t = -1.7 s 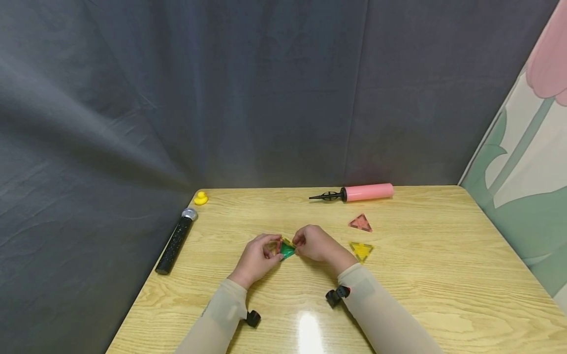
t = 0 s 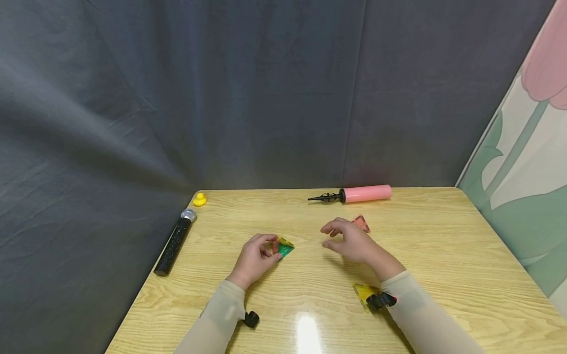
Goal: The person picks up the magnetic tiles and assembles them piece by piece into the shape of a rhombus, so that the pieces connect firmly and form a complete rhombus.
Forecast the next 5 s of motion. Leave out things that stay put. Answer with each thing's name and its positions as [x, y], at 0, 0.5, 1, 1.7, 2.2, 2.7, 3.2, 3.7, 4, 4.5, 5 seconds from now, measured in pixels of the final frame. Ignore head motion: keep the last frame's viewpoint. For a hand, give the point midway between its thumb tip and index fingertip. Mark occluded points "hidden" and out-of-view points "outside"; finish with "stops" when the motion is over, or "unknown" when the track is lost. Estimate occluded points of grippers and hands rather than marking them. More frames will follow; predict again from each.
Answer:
green, red and yellow magnetic tile pyramid: [282, 247] [280, 246] [277, 244] [274, 243] [272, 242] [271, 242] [271, 241] [271, 240] [269, 238] stops
left hand: [285, 246] [284, 245] [282, 244] [277, 243] [275, 242] [275, 242] [275, 241] [274, 240] [273, 239] [273, 236] [273, 233]
right hand: [329, 238] [351, 236] [361, 235] [367, 243] [365, 247] [364, 251] [364, 252] [366, 251] [367, 250] [369, 245] [372, 241]

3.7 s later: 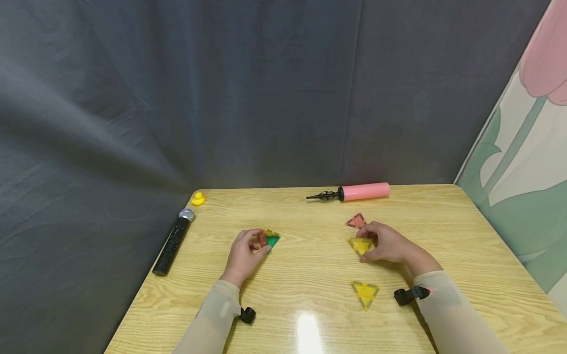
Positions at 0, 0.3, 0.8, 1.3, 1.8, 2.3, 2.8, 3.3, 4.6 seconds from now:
yellow triangular magnetic tile: [361, 246] [361, 244] [362, 241] [363, 241] [364, 242] [366, 242] [366, 241] [369, 239] [378, 234]
left hand: [273, 239] [272, 238] [272, 235] [271, 232] [271, 232] [270, 231] [273, 228] [298, 237] [362, 284]
right hand: [365, 249] [366, 248] [368, 243] [370, 239] [371, 236] [372, 236] [373, 236] [375, 233] [387, 228]

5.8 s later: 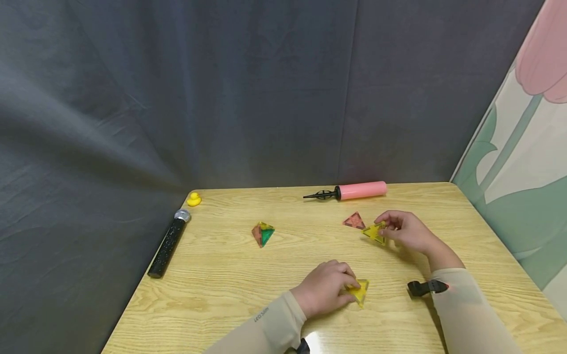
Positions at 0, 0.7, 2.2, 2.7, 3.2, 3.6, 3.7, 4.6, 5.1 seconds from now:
yellow triangular magnetic tile: [376, 233] [372, 233] [352, 231] [345, 234] [340, 237] [339, 239] [339, 239] [336, 242] [334, 243]
yellow triangular magnetic tile: [359, 290] [349, 276] [331, 254] stops
left hand: [366, 296] [352, 278] [333, 258] stops
right hand: [384, 228] [381, 227] [362, 226] [354, 229] [350, 233] [348, 235] [348, 235] [345, 244] [347, 252]

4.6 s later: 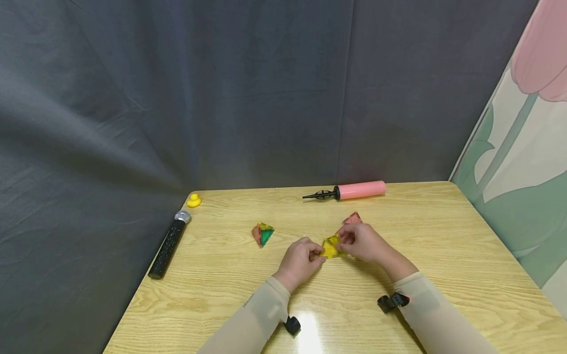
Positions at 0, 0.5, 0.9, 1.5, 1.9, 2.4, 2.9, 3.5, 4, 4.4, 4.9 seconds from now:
yellow triangular magnetic tile: [335, 242] [334, 243] [334, 243] [333, 242] [332, 242] [331, 241] [330, 241] [327, 237] stops
right hand: [344, 244] [347, 251] [348, 249] [347, 248] [348, 248] [351, 240] [359, 233] [363, 227] [366, 220] [361, 218] [359, 220]

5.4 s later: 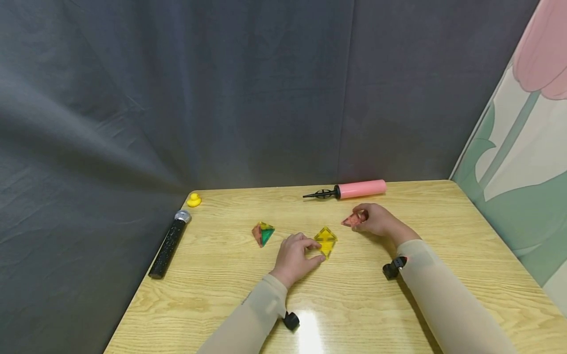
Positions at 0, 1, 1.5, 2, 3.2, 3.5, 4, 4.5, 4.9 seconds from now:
red triangular magnetic tile: [353, 220] [356, 225] [356, 229] [354, 229] [343, 239] [340, 243] [335, 245] stops
right hand: [359, 220] [365, 216] [365, 220] [364, 221] [352, 233] [350, 236] [344, 239] [338, 239] [335, 235]

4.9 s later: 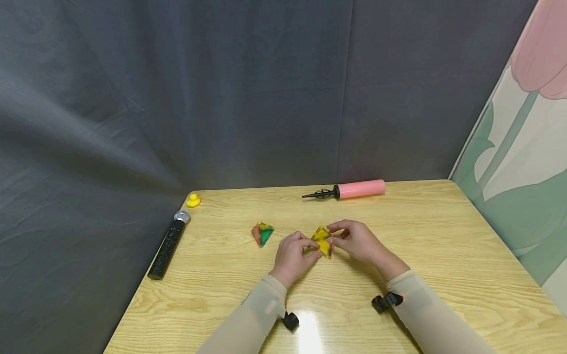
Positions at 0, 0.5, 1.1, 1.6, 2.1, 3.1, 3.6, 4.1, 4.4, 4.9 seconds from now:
yellow triangular magnetic tile: [321, 234] [322, 239] [322, 239] [322, 237] [323, 237] [325, 236] [328, 235] [332, 231] [334, 230] [338, 228]
yellow triangular magnetic tile: [324, 247] [324, 247] [324, 247] [324, 247] [324, 247] [325, 245] [328, 242] [331, 240] [333, 238] [336, 236]
red triangular magnetic tile: [331, 246] [331, 247] [332, 247] [332, 247] [332, 247] [333, 247] [336, 244] [339, 242] [341, 240] [344, 238]
left hand: [327, 251] [328, 250] [329, 250] [329, 249] [329, 251] [327, 248] [321, 239] [304, 224] [289, 215] [271, 215]
right hand: [334, 235] [335, 237] [335, 238] [334, 238] [334, 240] [337, 238] [340, 236] [343, 234] [345, 232] [349, 230]

